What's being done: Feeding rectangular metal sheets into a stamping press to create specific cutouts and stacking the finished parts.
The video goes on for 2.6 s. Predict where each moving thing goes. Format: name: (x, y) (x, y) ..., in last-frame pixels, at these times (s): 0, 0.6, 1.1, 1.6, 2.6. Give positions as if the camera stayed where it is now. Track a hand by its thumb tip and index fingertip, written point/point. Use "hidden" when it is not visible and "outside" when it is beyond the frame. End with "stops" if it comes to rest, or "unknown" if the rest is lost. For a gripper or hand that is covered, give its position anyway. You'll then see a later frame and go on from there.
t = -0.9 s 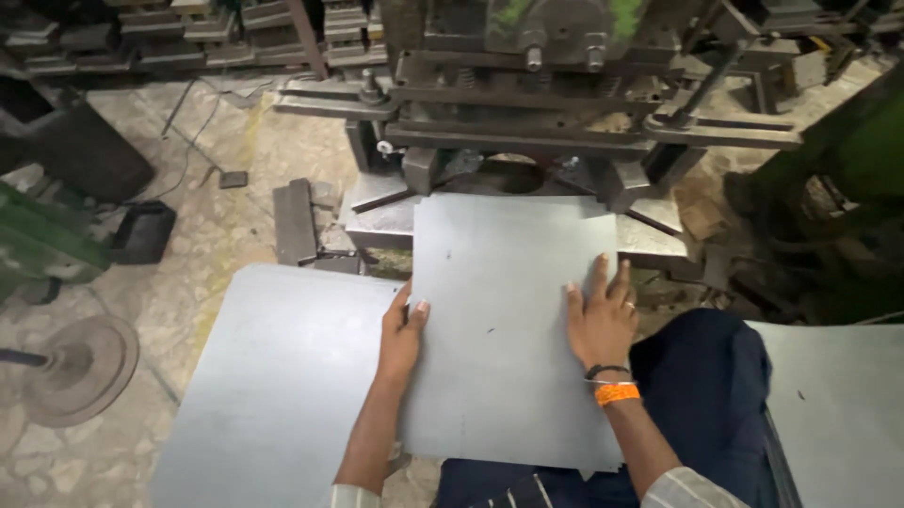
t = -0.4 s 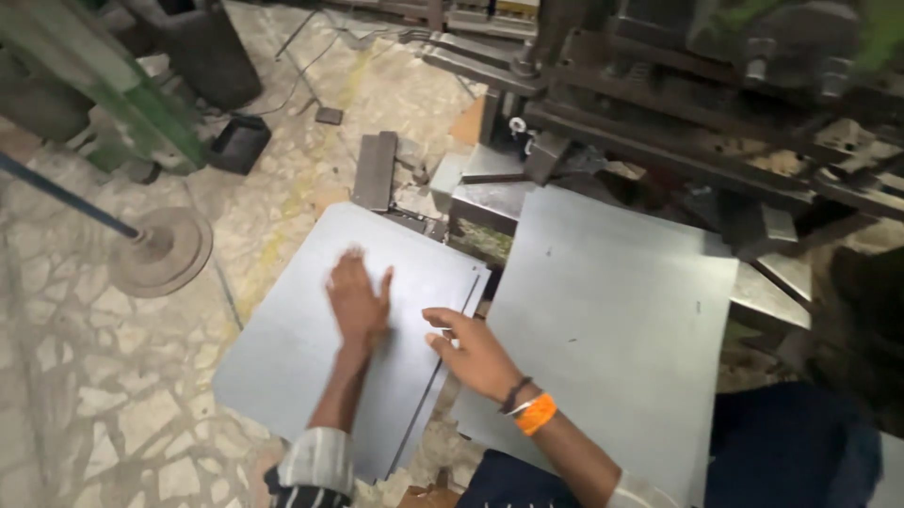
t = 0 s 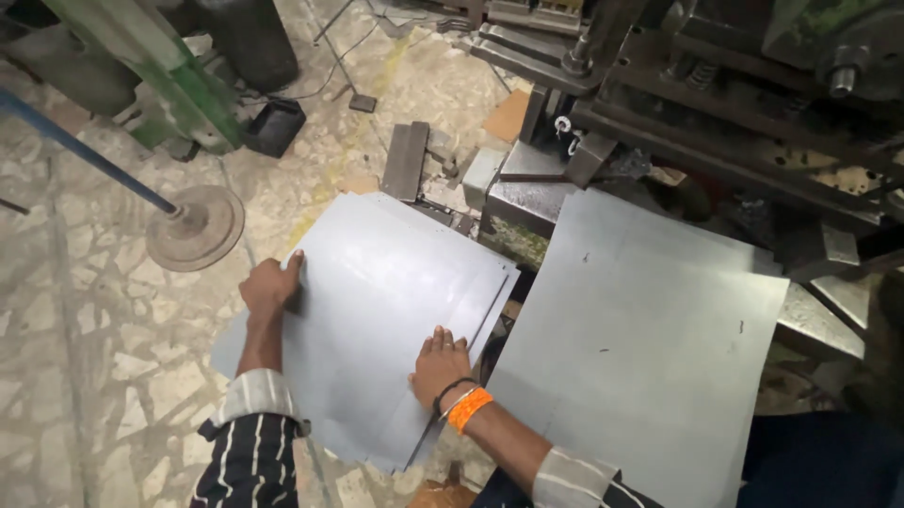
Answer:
rectangular gray metal sheet: (391, 325) (524, 283) (773, 282) (781, 214) (759, 208)
left hand: (299, 253)/(281, 274) (387, 210)/(390, 223) (614, 242)/(607, 209) (639, 160)/(628, 146) (622, 153)/(619, 142)
right hand: (410, 377)/(432, 340) (636, 348)/(611, 317) (830, 308)/(829, 286) (840, 222)/(845, 205) (839, 217)/(826, 208)

